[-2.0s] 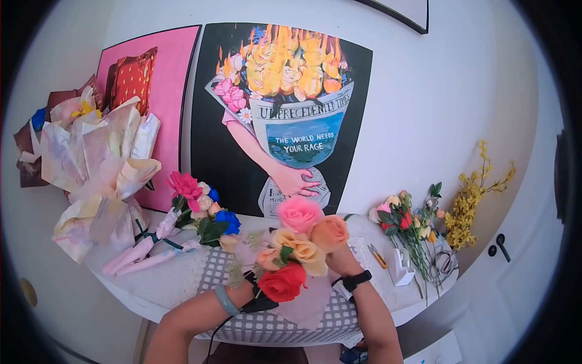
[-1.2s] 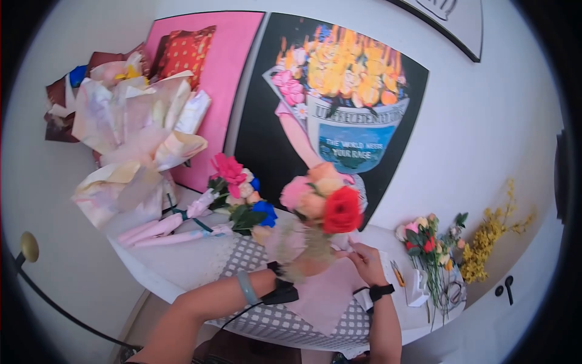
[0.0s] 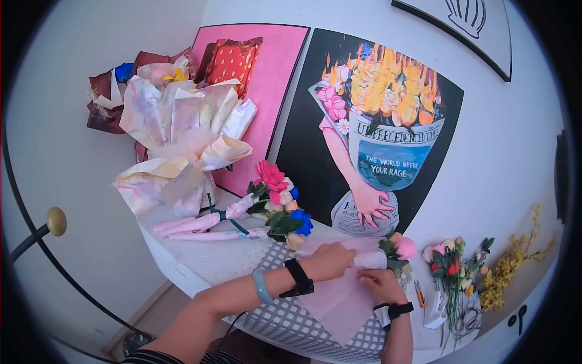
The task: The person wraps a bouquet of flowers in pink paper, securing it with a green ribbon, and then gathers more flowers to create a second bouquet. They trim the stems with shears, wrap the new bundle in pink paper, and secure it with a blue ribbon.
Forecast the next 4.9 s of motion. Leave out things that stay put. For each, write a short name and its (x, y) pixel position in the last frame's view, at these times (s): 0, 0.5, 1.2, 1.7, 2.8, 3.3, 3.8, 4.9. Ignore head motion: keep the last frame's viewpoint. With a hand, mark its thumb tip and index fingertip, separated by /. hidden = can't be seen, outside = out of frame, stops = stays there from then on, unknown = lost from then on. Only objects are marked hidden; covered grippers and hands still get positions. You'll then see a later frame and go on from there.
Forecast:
rose bouquet wrapped in pink paper: (382, 258) (358, 253) (281, 201) (277, 199) (270, 194) (263, 203) stops
left hand: (349, 266)/(347, 261) (324, 262)/(323, 256) (243, 215)/(242, 208) (236, 208)/(236, 207) (232, 207)/(231, 206) (230, 227)/(226, 196) (330, 306)/(344, 286) (348, 297)/(352, 285)
right hand: (363, 280)/(362, 273) (359, 286)/(358, 278) (358, 286)/(358, 278) (358, 287)/(358, 277) (359, 287)/(358, 277) (359, 287)/(359, 278) (361, 286)/(359, 279) (454, 275)/(456, 277)

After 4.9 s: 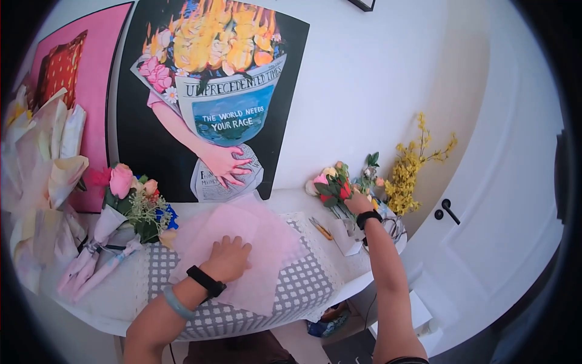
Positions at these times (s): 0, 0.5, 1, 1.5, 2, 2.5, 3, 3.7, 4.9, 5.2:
cream rose: (330, 173) (311, 152) (205, 206) (214, 209) (212, 209) (212, 210) (217, 213) (234, 219) stops
yellow-handled snips: (321, 228) (321, 228) (318, 229) (315, 229) (329, 226) (309, 242) (304, 239) (319, 234) (316, 241) (316, 241)
pink rose with leaves: (323, 183) (323, 183) (323, 183) (323, 183) (323, 183) (323, 183) (323, 183) (323, 183) (323, 183) (349, 166)
left hand: (248, 266)/(246, 252) (249, 260)/(245, 243) (228, 208)/(237, 214) (239, 217)/(243, 222) (238, 214)/(243, 219) (239, 214)/(244, 218) (248, 222)/(251, 223) (251, 235)/(250, 227) stops
right hand: (349, 199)/(352, 200) (338, 195)/(330, 200) (293, 229)/(289, 231) (320, 232)/(322, 230) (329, 230)/(329, 228) (310, 248)/(311, 239) (305, 245)/(306, 237) (317, 239)/(321, 238) (349, 213)/(348, 212) (358, 204)/(354, 194)

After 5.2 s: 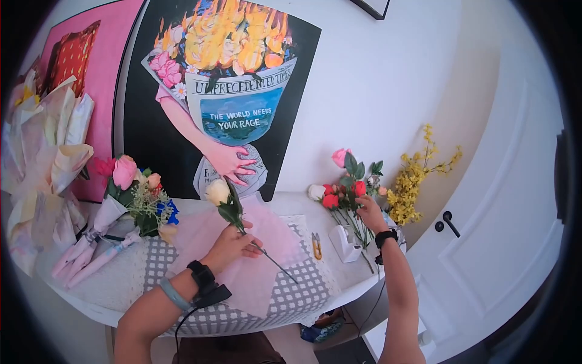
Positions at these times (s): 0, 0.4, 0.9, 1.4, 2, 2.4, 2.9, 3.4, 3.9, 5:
cream rose: (235, 217) (235, 216) (224, 214) (221, 216) (219, 214) (215, 214) (211, 213) (208, 215) (209, 221) (209, 226)
yellow-handled snips: (316, 246) (316, 246) (316, 246) (316, 246) (316, 246) (316, 238) (316, 245) (303, 275) (302, 238) (273, 206)
pink rose with leaves: (353, 173) (349, 159) (238, 196) (226, 204) (226, 203) (224, 199) (222, 198) (213, 198) (213, 202) (212, 211)
left hand: (250, 236)/(251, 227) (251, 235)/(252, 228) (246, 225)/(252, 222) (246, 226)/(251, 225) (247, 228)/(246, 229) (243, 226)/(239, 225) (240, 223)/(240, 225) (240, 220)/(237, 221) (250, 223)/(251, 219) (258, 228)/(262, 220)
right hand: (359, 212)/(356, 201) (366, 189)/(367, 178) (277, 232)/(271, 222) (267, 244)/(259, 234) (273, 248)/(266, 234) (316, 241)/(321, 237) (313, 255)/(311, 244) (307, 283)/(304, 271) (300, 249)/(297, 230) (264, 218)/(261, 194)

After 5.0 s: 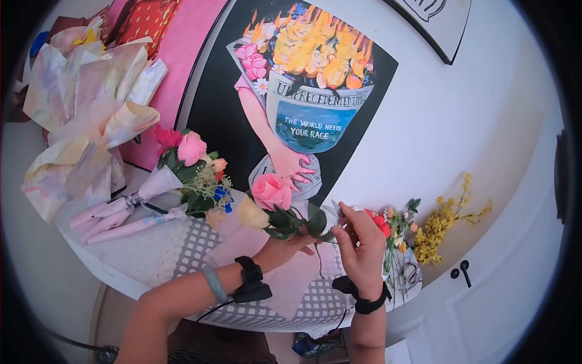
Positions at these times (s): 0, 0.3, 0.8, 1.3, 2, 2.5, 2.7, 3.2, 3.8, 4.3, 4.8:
cream rose: (267, 223) (268, 221) (268, 223) (269, 221) (272, 209) (273, 210) (272, 209) (269, 203) (278, 209) (286, 214) (288, 216)
yellow-handled snips: (343, 219) (343, 231) (340, 228) (328, 197) (362, 237) (340, 253) (345, 262) stops
pink rose with leaves: (287, 211) (287, 214) (288, 211) (288, 209) (284, 192) (285, 192) (284, 194) (288, 191) (293, 199) (299, 204) (301, 207)
yellow tulip: (402, 247) (402, 247) (402, 247) (402, 247) (402, 247) (402, 247) (402, 247) (402, 247) (402, 247) (402, 247) (410, 260)
left hand: (315, 235)/(319, 229) (316, 240)/(321, 231) (314, 235)/(318, 230) (314, 234)/(317, 231) (303, 225)/(302, 223) (303, 225)/(302, 222) (304, 224)/(304, 221) (306, 223)/(309, 223) (307, 232)/(310, 238) (305, 233)/(307, 242) (306, 237)/(308, 246)
right hand: (336, 228)/(341, 207) (339, 237)/(341, 220) (335, 240)/(342, 217) (328, 208)/(327, 192) (359, 238)/(361, 233) (343, 249)/(349, 250) (311, 267)/(313, 268) (334, 253)/(332, 242) (326, 268)/(322, 262) (392, 249)/(392, 246) (409, 275)/(410, 275)

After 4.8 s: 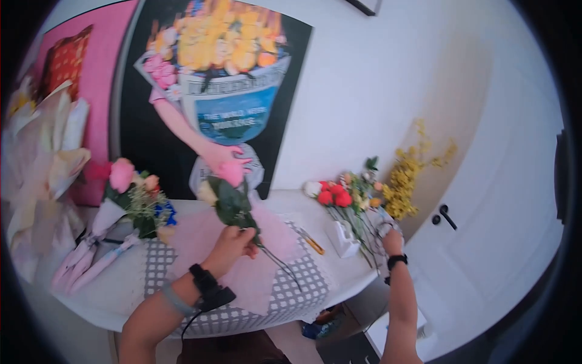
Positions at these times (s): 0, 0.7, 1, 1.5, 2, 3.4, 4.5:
cream rose: (227, 213) (225, 210) (227, 211) (204, 209) (202, 209) (205, 209) (210, 220)
yellow-handled snips: (311, 242) (311, 242) (311, 242) (311, 242) (309, 240) (308, 239) (263, 204)
pink rose with leaves: (237, 200) (237, 197) (236, 202) (208, 198) (209, 197) (210, 199) (219, 217)
yellow tulip: (382, 219) (254, 178) (249, 194) (244, 219) (243, 221) (246, 221) (226, 187)
left hand: (252, 229)/(257, 237) (254, 226)/(262, 227) (256, 227)/(263, 230) (236, 214)/(240, 214) (235, 213)/(237, 211) (239, 215)/(241, 212) (253, 228)/(257, 217)
right hand: (386, 235)/(387, 235) (282, 256)/(284, 255) (275, 261)/(279, 259) (313, 236)/(316, 234) (314, 246)/(319, 241) (310, 248)/(311, 235) (271, 212)/(271, 197)

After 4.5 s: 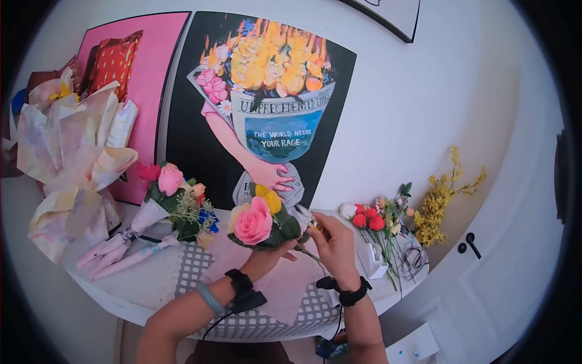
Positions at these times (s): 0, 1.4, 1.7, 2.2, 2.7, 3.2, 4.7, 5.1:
yellow-handled snips: (310, 220) (353, 258) (351, 261) (351, 261) (351, 261) (351, 261) (348, 258) (336, 254)
pink rose with leaves: (263, 229) (266, 214) (266, 215) (265, 215) (269, 215) (267, 220) (251, 214) (244, 214)
peach rose: (382, 205) (382, 205) (382, 205) (385, 207) (349, 163) (284, 205) (271, 199) (260, 198)
left hand: (294, 242)/(298, 232) (290, 237)/(291, 236) (290, 237)/(292, 236) (290, 238)/(291, 237) (291, 238)/(295, 236) (292, 238)/(296, 233) (283, 229)/(284, 229) (276, 225)/(277, 224)
right hand: (313, 229)/(315, 215) (362, 255)/(363, 255) (392, 237)/(390, 238) (391, 231)/(391, 226) (374, 232)/(370, 215) (317, 270)/(305, 255) (351, 260)/(352, 257) (339, 265)/(338, 253)

